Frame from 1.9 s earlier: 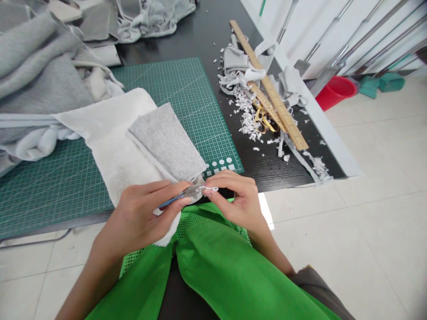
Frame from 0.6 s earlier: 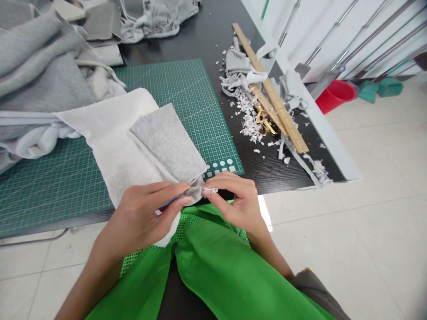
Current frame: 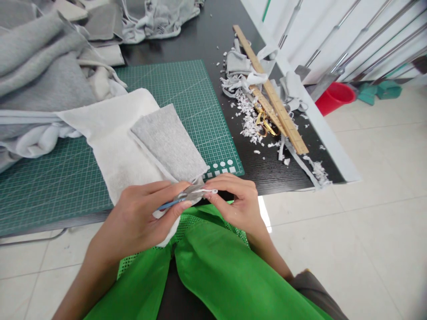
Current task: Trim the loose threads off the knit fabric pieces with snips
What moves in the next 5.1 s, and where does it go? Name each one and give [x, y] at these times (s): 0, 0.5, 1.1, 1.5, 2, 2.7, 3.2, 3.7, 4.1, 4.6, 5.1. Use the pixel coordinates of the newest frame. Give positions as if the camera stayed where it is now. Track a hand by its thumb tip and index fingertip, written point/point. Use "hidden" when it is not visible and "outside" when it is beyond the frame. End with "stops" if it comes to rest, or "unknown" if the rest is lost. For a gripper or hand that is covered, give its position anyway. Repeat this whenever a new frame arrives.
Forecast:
blue-handled thread snips: [183, 197] [185, 197] [187, 196] [188, 195] [187, 193] [174, 195] [182, 203] [166, 193] [177, 196] [183, 196] [184, 194]
left hand: [187, 203]/[197, 189] [189, 203]/[199, 189] [189, 202]/[199, 187] [187, 202]/[198, 188] [186, 200]/[195, 188] [182, 207]/[187, 186] [188, 201]/[188, 213] [169, 196]/[177, 188] [176, 206]/[185, 185] [181, 201]/[186, 185] [180, 201]/[185, 187]
right hand: [205, 192]/[200, 193] [206, 192]/[201, 193] [205, 192]/[201, 193] [205, 190]/[201, 193] [203, 190]/[201, 192] [202, 190]/[201, 192] [203, 192]/[200, 194] [191, 192]/[188, 196] [193, 193]/[192, 198] [194, 194]/[188, 197] [193, 194]/[192, 200]

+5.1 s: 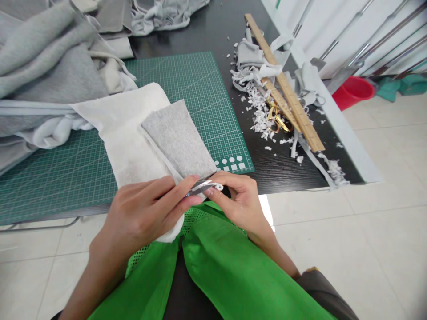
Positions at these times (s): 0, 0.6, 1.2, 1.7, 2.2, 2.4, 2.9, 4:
blue-handled thread snips: [193, 188] [176, 184] [183, 188] [176, 191] [171, 197] [181, 192] [186, 191] [186, 193]
left hand: [189, 195]/[195, 181] [180, 188]/[183, 175] [187, 189]/[190, 193] [183, 191]/[185, 191] [181, 204]/[186, 179] [185, 199]/[194, 177] [193, 199]/[203, 181] [194, 197]/[207, 184]
right hand: [203, 188]/[202, 194] [201, 188]/[200, 193] [205, 188]/[199, 190] [205, 188]/[202, 185] [206, 189]/[199, 186] stops

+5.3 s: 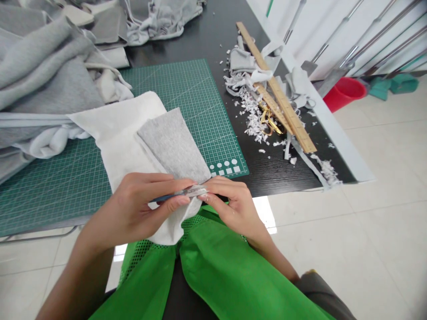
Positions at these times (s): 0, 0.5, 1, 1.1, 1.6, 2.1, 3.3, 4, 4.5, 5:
blue-handled thread snips: [179, 194] [179, 192] [180, 190] [181, 190] [179, 192] [178, 193] [179, 195] [171, 196] [178, 202] [190, 196]
left hand: [185, 200]/[198, 187] [185, 197]/[197, 190] [187, 196]/[199, 186] [188, 196]/[200, 186] [186, 199]/[200, 186] [186, 198]/[199, 188] [186, 201]/[198, 191] [173, 202]/[183, 189] [185, 206]/[193, 187] [190, 202]/[193, 185]
right hand: [199, 197]/[189, 194] [200, 196]/[186, 196] [200, 195]/[190, 201] [200, 196]/[192, 204] [201, 195]/[188, 199] [201, 195]/[187, 196] [201, 195]/[186, 197] [200, 194]/[187, 197] [200, 194]/[187, 197] [201, 194]/[192, 200]

